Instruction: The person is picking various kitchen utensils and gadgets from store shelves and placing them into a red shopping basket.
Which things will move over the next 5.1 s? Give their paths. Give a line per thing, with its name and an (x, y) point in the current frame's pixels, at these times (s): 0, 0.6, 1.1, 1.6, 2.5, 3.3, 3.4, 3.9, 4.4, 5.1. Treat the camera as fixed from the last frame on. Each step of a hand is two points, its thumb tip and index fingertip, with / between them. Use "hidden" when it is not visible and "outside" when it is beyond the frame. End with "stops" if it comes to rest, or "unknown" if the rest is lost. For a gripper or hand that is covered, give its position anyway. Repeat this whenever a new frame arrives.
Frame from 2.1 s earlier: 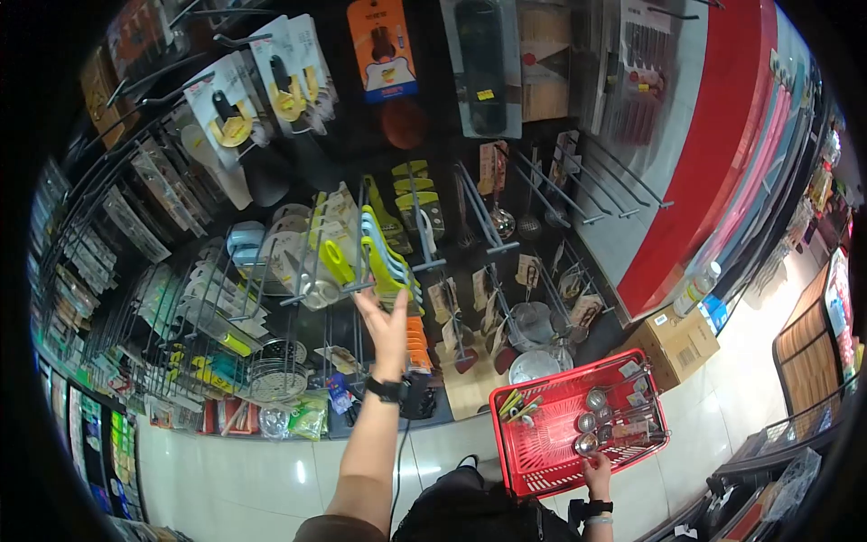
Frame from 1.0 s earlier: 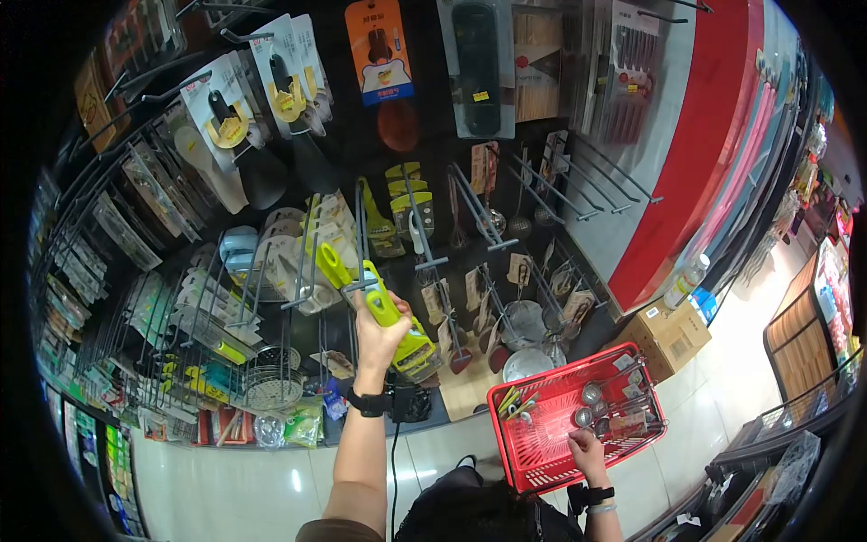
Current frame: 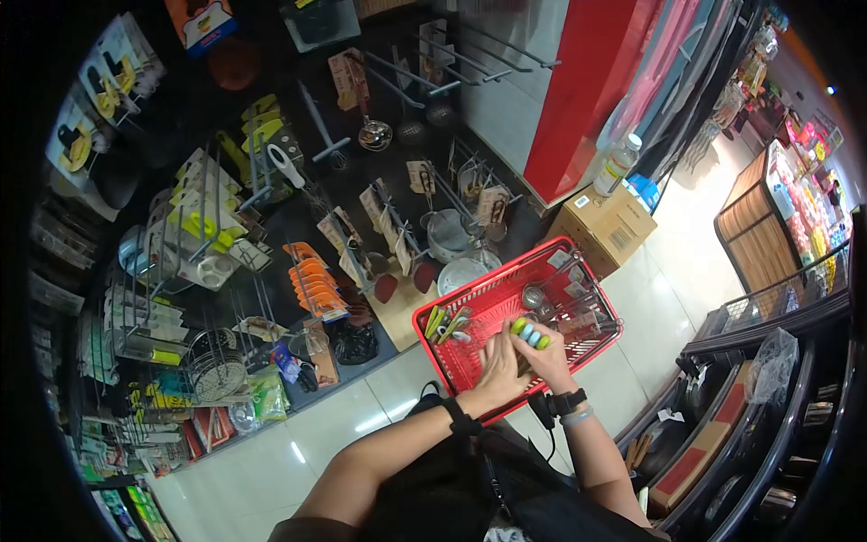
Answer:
bunch of green and blue handled graters: (523, 341) (465, 358) (455, 362) (452, 359) (460, 360) stops
green-handled graters on white cards: (214, 224) (214, 224) (214, 224) (214, 224) (203, 212) (230, 315) (230, 323) (368, 341) (508, 316) (480, 305)
left hand: (528, 373)/(500, 322) (461, 359)/(452, 352) (458, 374)/(448, 362) (294, 299)/(290, 292) (190, 213)/(179, 196) (169, 295)/(177, 288) (165, 305)/(172, 295) (353, 311)/(359, 305) (507, 293)/(504, 290) (467, 297)/(466, 292)
right hand: (511, 341)/(514, 327) (459, 364)/(454, 349) (453, 371)/(446, 358) (452, 382)/(441, 345) (450, 380)/(453, 350) (477, 368)/(488, 342) (478, 363)/(488, 337) (520, 350)/(527, 334) (551, 372)/(575, 361) (553, 371)/(582, 354)

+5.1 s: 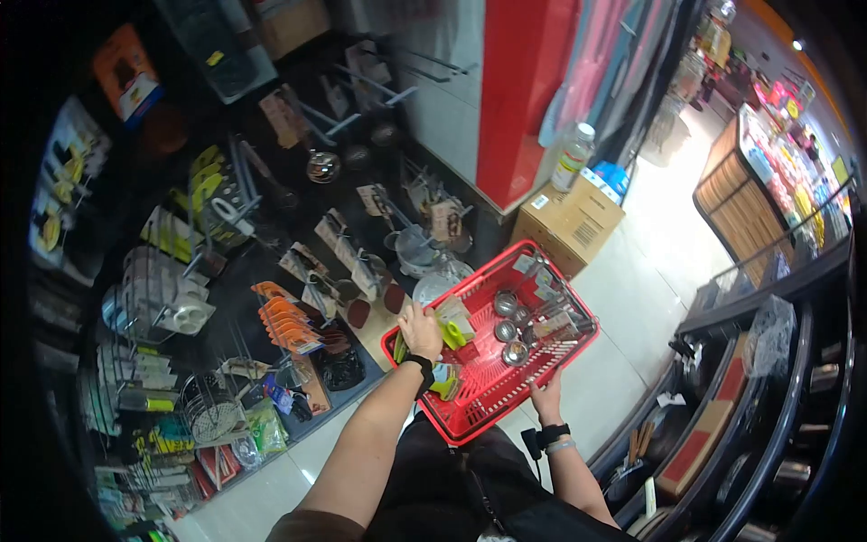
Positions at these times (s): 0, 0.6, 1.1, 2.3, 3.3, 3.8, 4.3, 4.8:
white-handled peelers on green cards: (225, 206) (225, 206) (225, 206) (270, 323) (495, 379) (469, 365) (439, 350) (446, 357)
left hand: (437, 321)/(435, 317) (280, 348)/(267, 348) (220, 219)/(196, 210) (246, 320)/(244, 304) (418, 380)/(422, 371) (338, 382)/(339, 377) (280, 379)/(282, 375) (146, 325)/(128, 321)
right hand: (533, 385)/(562, 366) (549, 370)/(583, 351) (558, 369)/(590, 357) (388, 415)/(392, 396) (502, 374)/(505, 377) (465, 354)/(466, 363) (437, 348)/(446, 343) (444, 353)/(446, 349)

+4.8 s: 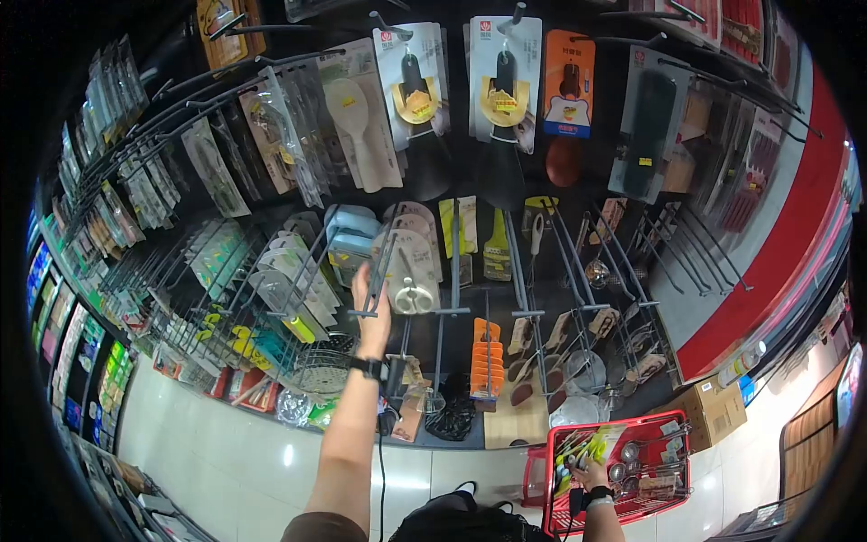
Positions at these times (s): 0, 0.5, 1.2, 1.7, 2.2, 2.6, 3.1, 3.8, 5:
packs of white kitchen scissors: (410, 268) (414, 263) (396, 354) (511, 448) (654, 487) (633, 492) (627, 495) (631, 495) (622, 491)
left hand: (382, 277)/(362, 257) (387, 238)/(382, 231) (355, 337)/(353, 322) (512, 450)/(522, 445) (612, 451)/(622, 442) (576, 442)/(578, 436) (553, 437)/(553, 432) (551, 435)/(553, 430) (520, 93)/(456, 72)
right hand: (586, 459)/(586, 457) (591, 477)/(594, 473) (567, 446)/(568, 439) (546, 480)/(557, 446) (671, 490)/(669, 495) (646, 495)/(645, 498) (639, 504)/(648, 502) (645, 507)/(653, 504) (637, 508)/(653, 505)

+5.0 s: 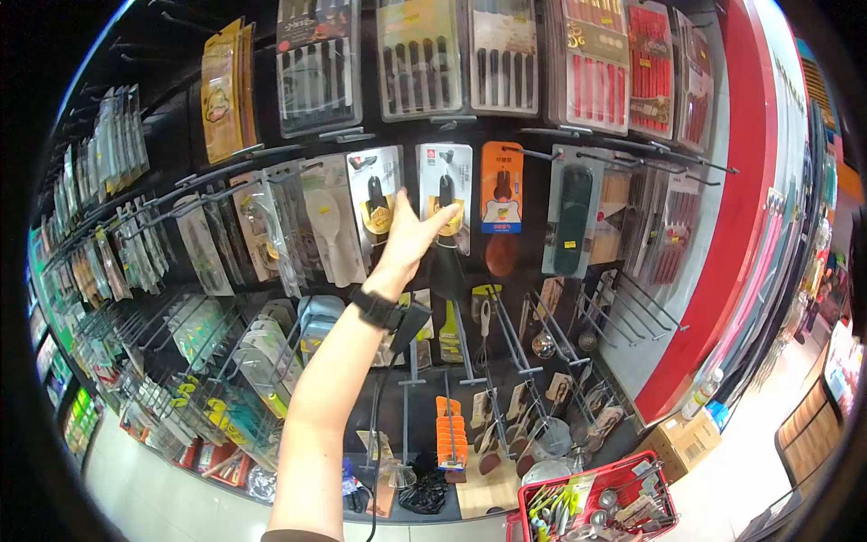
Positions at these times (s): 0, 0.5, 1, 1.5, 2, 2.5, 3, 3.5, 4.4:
black spatulas on white and yellow cards: (446, 213) (452, 220) (460, 231) (471, 244) (622, 464) (631, 513) outside (561, 540) hidden

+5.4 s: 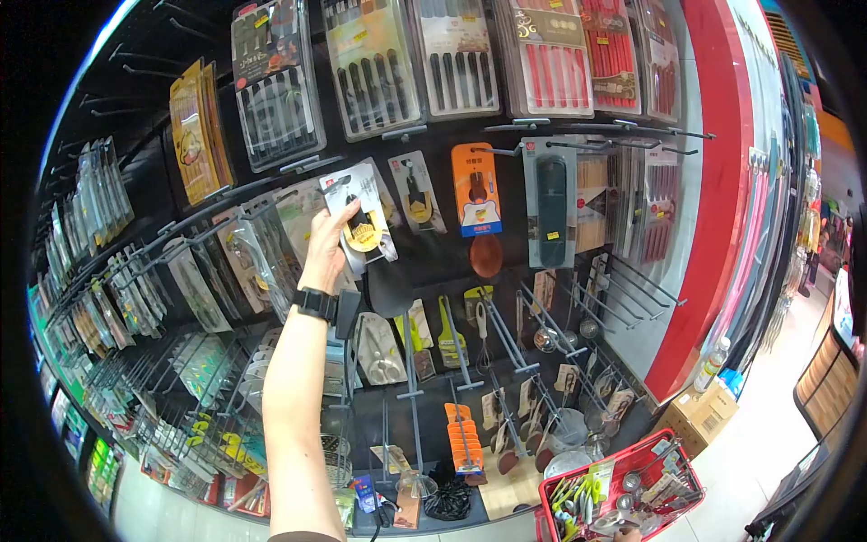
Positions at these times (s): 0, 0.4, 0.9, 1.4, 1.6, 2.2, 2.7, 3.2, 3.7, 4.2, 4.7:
black spatulas on white and yellow cards: (363, 232) (346, 270) (408, 323) (639, 480) (648, 488) (644, 505) (646, 486) (630, 496) (621, 508) stops
packs of white rice paddles: (301, 224) (301, 224) (301, 224) (301, 224) (301, 224) (301, 224) (301, 224) (301, 224) (301, 224) (301, 224) (327, 241)
left hand: (355, 207)/(356, 198) (334, 227)/(330, 210) (415, 331)/(405, 284) (623, 499)/(633, 477) (633, 504)/(644, 487) (588, 495)/(590, 489) (547, 503)/(548, 497) (525, 503)/(525, 498) (450, 430)/(453, 419) (298, 242)/(276, 235) (291, 207)/(302, 205)
right hand: (619, 534)/(618, 528) (624, 505)/(627, 507) (638, 465)/(638, 458) (651, 482)/(656, 474) (656, 491)/(663, 486) (658, 508)/(662, 511) (657, 495)/(660, 498) (641, 513)/(645, 513) (639, 511)/(648, 507) (637, 492)/(644, 488) (632, 502)/(636, 500)

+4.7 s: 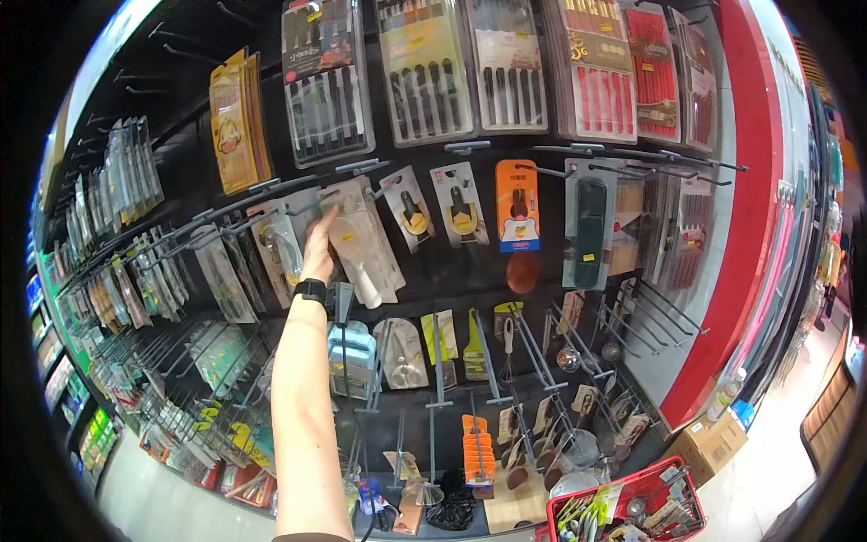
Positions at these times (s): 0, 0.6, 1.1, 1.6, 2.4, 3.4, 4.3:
packs of white rice paddles: (362, 244) (357, 255) (321, 290) (323, 337) (638, 523) (643, 509) (637, 512)
left hand: (330, 208)/(341, 206) (330, 203)/(335, 202) (287, 226)/(294, 219) (265, 278)/(274, 259) (666, 498)/(670, 485) (526, 513)/(526, 511) (468, 478)/(466, 472)
right hand: (636, 525)/(640, 523) (623, 529)/(623, 529) (620, 522)/(622, 520) (615, 501)/(617, 497) (673, 511)/(675, 505) (658, 509)/(662, 513) (597, 541)/(598, 535)

